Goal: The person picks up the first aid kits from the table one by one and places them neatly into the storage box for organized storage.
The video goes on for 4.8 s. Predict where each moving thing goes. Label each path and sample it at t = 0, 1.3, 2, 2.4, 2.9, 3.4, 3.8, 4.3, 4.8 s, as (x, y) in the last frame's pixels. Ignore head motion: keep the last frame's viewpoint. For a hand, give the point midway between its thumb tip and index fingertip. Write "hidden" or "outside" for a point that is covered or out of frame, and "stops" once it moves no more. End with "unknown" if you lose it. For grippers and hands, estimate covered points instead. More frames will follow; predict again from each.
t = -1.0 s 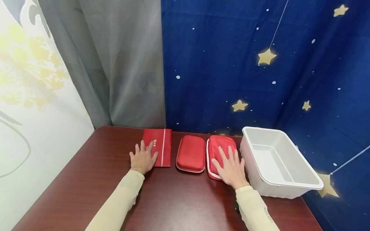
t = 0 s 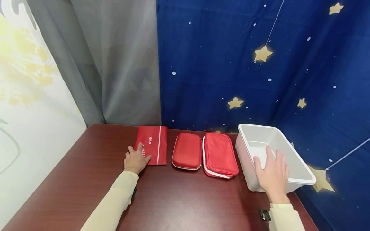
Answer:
flat red first aid pouch with white lettering: (151, 145) (152, 145) (163, 127) (191, 123) (230, 132) (253, 144) (259, 150) (265, 154) (270, 157)
left hand: (141, 151) (137, 150) (147, 131) (174, 126) (213, 130) (239, 139) (247, 145) (254, 147) (256, 147)
right hand: (259, 152) (308, 172) stops

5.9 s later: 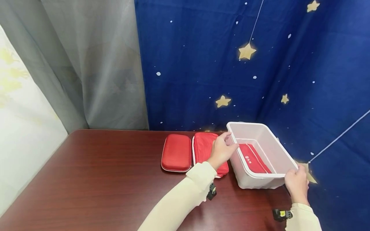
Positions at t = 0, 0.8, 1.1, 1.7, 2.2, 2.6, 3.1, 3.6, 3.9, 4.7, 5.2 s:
red hard-shell first aid case: (177, 153) (177, 153) (177, 153) (176, 153) (177, 152) (178, 151) (179, 150) (189, 138) (199, 136) (235, 138) (244, 146)
left hand: (232, 139) (177, 142) (172, 148) (170, 150) (169, 149) (170, 149) (169, 143) (176, 133) (185, 131) (219, 131) (230, 137)

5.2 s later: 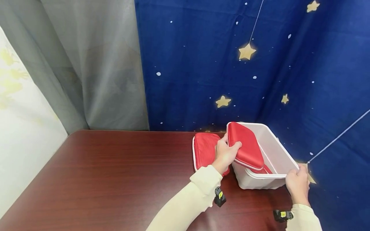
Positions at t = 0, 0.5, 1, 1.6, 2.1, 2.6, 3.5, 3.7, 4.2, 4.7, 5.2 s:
red hard-shell first aid case: (245, 146) (250, 149) (251, 154) (248, 156) stops
soft red first aid bag with white trim: (208, 153) (208, 153) (208, 153) (208, 153) (208, 153) (208, 153) (210, 154) (211, 154) (211, 154) (213, 149) (212, 138)
left hand: (231, 137) (238, 141) (242, 144) (252, 149) (228, 142) (208, 147) (198, 156) (197, 157) (198, 156) (199, 146) (198, 135)

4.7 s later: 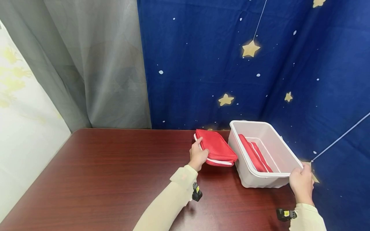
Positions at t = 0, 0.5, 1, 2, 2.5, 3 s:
soft red first aid bag with white trim: (216, 148) (214, 137) (227, 127) (259, 144) (260, 147) (264, 152)
left hand: (202, 144) (201, 134) (213, 125) (249, 138) (254, 142) (256, 144)

